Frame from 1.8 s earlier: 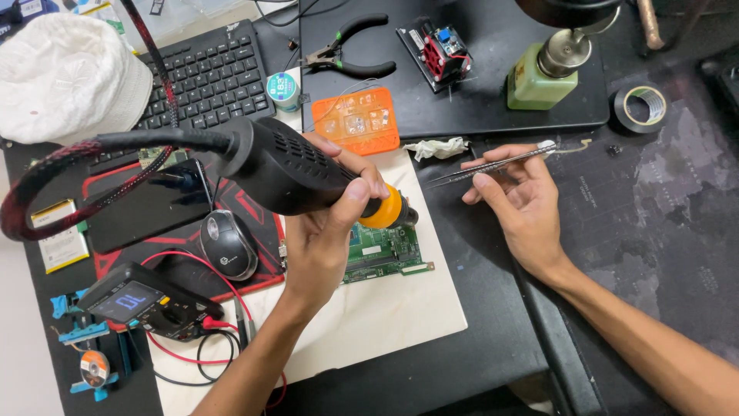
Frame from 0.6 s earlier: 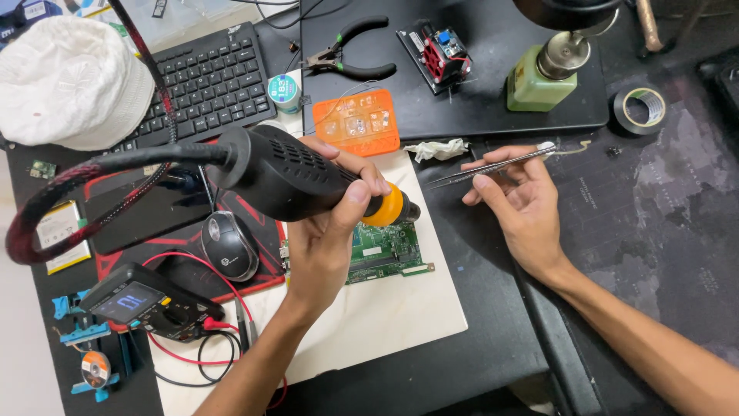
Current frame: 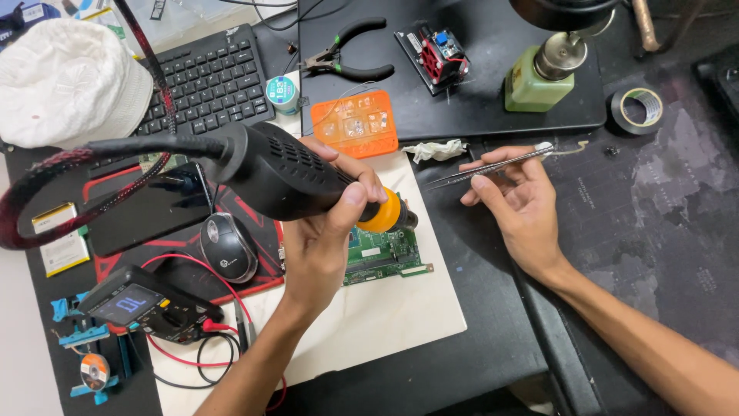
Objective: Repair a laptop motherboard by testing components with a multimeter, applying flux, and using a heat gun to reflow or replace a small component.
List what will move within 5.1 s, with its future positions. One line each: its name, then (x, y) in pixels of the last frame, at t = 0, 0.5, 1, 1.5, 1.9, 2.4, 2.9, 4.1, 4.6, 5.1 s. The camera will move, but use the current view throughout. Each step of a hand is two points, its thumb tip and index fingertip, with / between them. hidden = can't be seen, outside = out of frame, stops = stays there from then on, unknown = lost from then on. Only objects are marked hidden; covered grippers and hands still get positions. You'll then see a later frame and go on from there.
metal tweezers: (490, 168) (490, 168) (490, 168) (488, 169) (474, 185) (468, 190) stops
right hand: (480, 181)/(488, 158) (479, 181)/(488, 159) (479, 182)/(487, 160) (477, 183)/(486, 161) (463, 200)/(471, 178) (456, 208)/(460, 184) stops

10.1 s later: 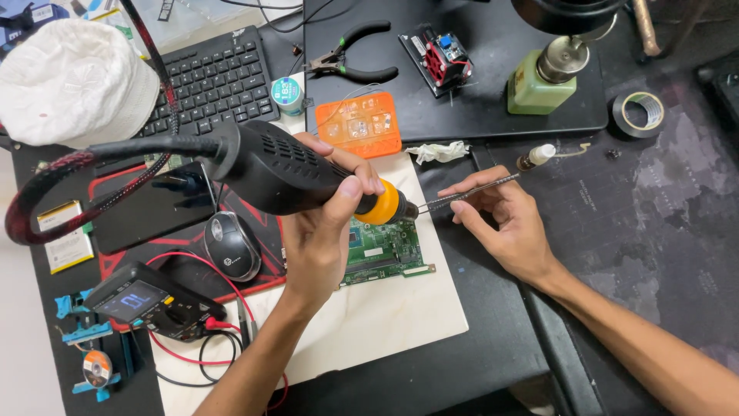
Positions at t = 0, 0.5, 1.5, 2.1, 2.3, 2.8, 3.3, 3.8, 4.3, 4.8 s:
black heat gun with orange collar: (293, 173) (297, 172) (89, 162) (69, 157) (80, 154) (286, 163) (287, 169) (288, 165) (288, 168) (294, 170)
metal tweezers: (469, 192) (469, 192) (410, 112) (377, 99) (419, 114) (481, 191) stops
left hand: (354, 183)/(330, 149) (357, 183)/(332, 151) (172, 152)/(138, 124) (157, 143)/(126, 118) (175, 146)/(145, 119) (332, 176)/(313, 146) (343, 184)/(322, 155) (344, 184)/(323, 155) (345, 185)/(324, 157) (349, 187)/(327, 159)
right hand: (458, 209)/(462, 187) (458, 208)/(461, 189) (398, 128)/(406, 108) (369, 115)/(376, 93) (409, 131)/(421, 110) (468, 200)/(480, 182) (469, 205)/(482, 185) stops

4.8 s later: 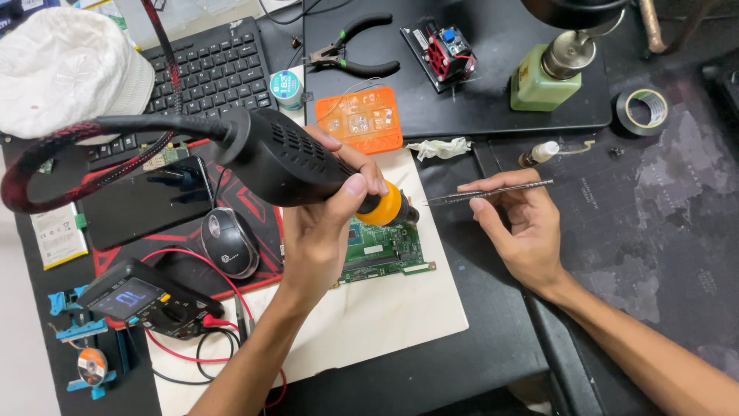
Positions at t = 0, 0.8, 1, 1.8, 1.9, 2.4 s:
metal tweezers: (487, 192) (472, 200) stops
right hand: (477, 204)/(488, 184) (462, 214)/(466, 194) stops

